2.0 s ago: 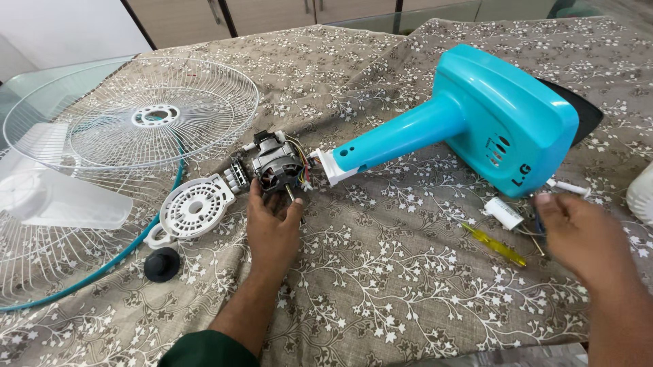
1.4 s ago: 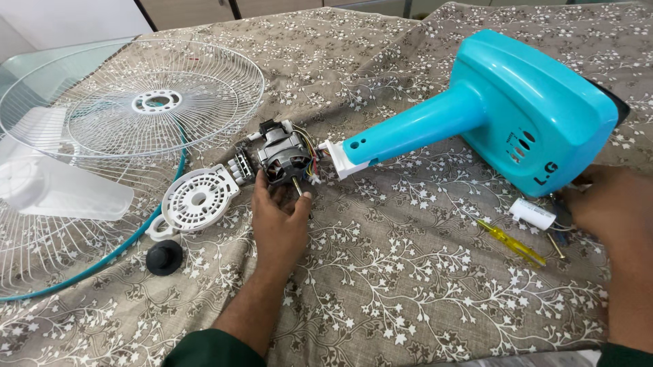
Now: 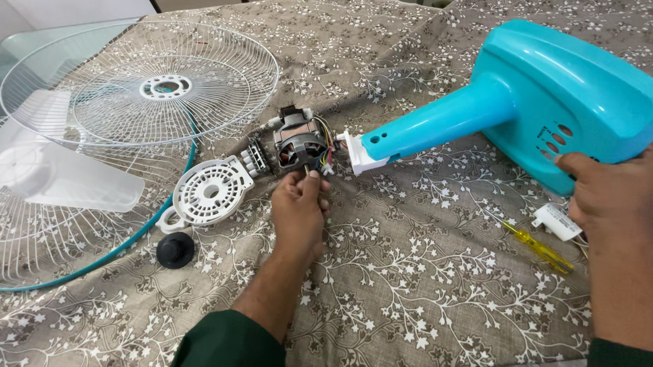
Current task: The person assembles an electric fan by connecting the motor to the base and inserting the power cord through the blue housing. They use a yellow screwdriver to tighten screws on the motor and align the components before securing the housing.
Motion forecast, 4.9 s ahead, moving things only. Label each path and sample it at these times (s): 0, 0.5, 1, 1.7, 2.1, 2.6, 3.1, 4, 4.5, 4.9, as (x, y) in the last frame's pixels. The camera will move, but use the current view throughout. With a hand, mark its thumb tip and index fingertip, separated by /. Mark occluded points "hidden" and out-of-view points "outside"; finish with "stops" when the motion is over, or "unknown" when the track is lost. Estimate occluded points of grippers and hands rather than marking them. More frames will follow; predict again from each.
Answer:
blue fan base with neck: (518, 100) (505, 97) (514, 100) (511, 98) (478, 92) stops
grey metal fan motor: (299, 142) (294, 135) (296, 130) (298, 137) (279, 137) stops
left hand: (317, 174)/(320, 173) (310, 168)/(311, 163) (321, 175)/(320, 170) (331, 183)/(325, 177) (317, 222)/(298, 185) (284, 281)/(264, 230) (279, 293)/(259, 236) (270, 257)/(257, 226) (273, 265)/(252, 211) (314, 259)/(305, 212)
right hand: (559, 159)/(597, 117) (542, 150)/(577, 107) (551, 158)/(566, 134) (551, 157)/(571, 141) (484, 167)/(502, 160) (336, 307)/(311, 246) (325, 288)/(316, 240) (281, 275)/(276, 225) (291, 265)/(289, 229) (334, 256)/(331, 224)

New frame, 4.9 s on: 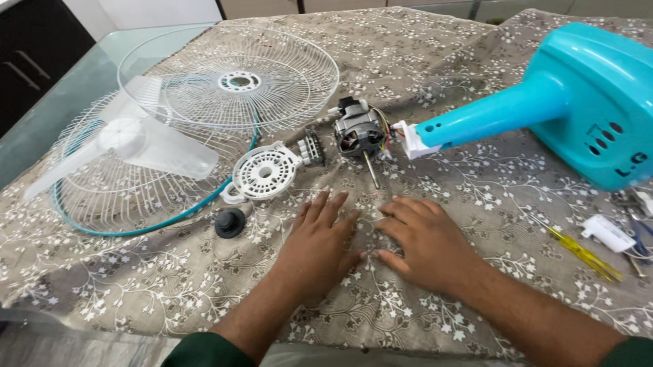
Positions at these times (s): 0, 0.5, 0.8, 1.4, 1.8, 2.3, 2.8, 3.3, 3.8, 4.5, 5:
blue fan base with neck: (566, 100) (566, 100) (566, 100) (566, 100) (566, 100) (566, 100) (566, 100) (566, 100) (566, 100) (545, 115) (552, 116)
long metal bolt: (635, 265) (635, 265) (635, 265) (635, 265) (635, 265) (626, 265) (635, 256) (522, 195) (455, 128) (435, 136) (435, 139)
white capacitor with wires: (609, 233) (609, 233) (599, 239) (534, 234) stops
left hand: (361, 256)/(356, 210) (427, 254)/(419, 199) (428, 252)/(421, 201) (432, 253)/(423, 202) (436, 257)/(426, 205) (438, 257)/(429, 205) (432, 267)/(428, 216) (425, 188)/(419, 182) (449, 208)/(445, 180) (449, 214)/(447, 188) (449, 215)/(447, 186)
right hand: (380, 257)/(379, 225) (462, 244)/(472, 196) (479, 243)/(504, 201) (591, 214)/(593, 205) (648, 242)/outside (606, 291)/(644, 291) (627, 275)/(645, 270) (499, 215)/(498, 211) (455, 155)/(463, 144) (448, 169)/(447, 155) (442, 166)/(449, 154)

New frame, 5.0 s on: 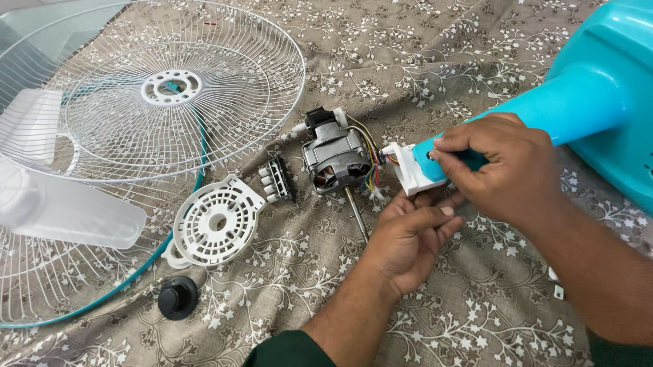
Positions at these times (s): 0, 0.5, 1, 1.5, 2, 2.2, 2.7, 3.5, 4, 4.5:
blue fan base with neck: (607, 100) (610, 103) (615, 106) (625, 77) (615, 99) (622, 98) (629, 99) (652, 122) outside outside
long metal bolt: (433, 154) (429, 153) (435, 160) (446, 168) (502, 143) (483, 138) (473, 142) (481, 143) stops
left hand: (447, 211)/(443, 174) (446, 210)/(440, 175) (406, 179)/(419, 171) (422, 188)/(420, 166) (426, 188)/(423, 169) (426, 189)/(422, 169) (417, 182)/(422, 175) (420, 170)/(433, 164) (419, 170)/(438, 175) (419, 169)/(434, 164)
right hand: (438, 152)/(445, 137) (432, 161)/(436, 150) (441, 161)/(453, 155) (452, 171)/(464, 166) (483, 153)/(470, 148) (461, 177)/(453, 146) (452, 206)/(444, 148) (453, 195)/(454, 144) (452, 208)/(454, 142) (457, 203)/(450, 137)

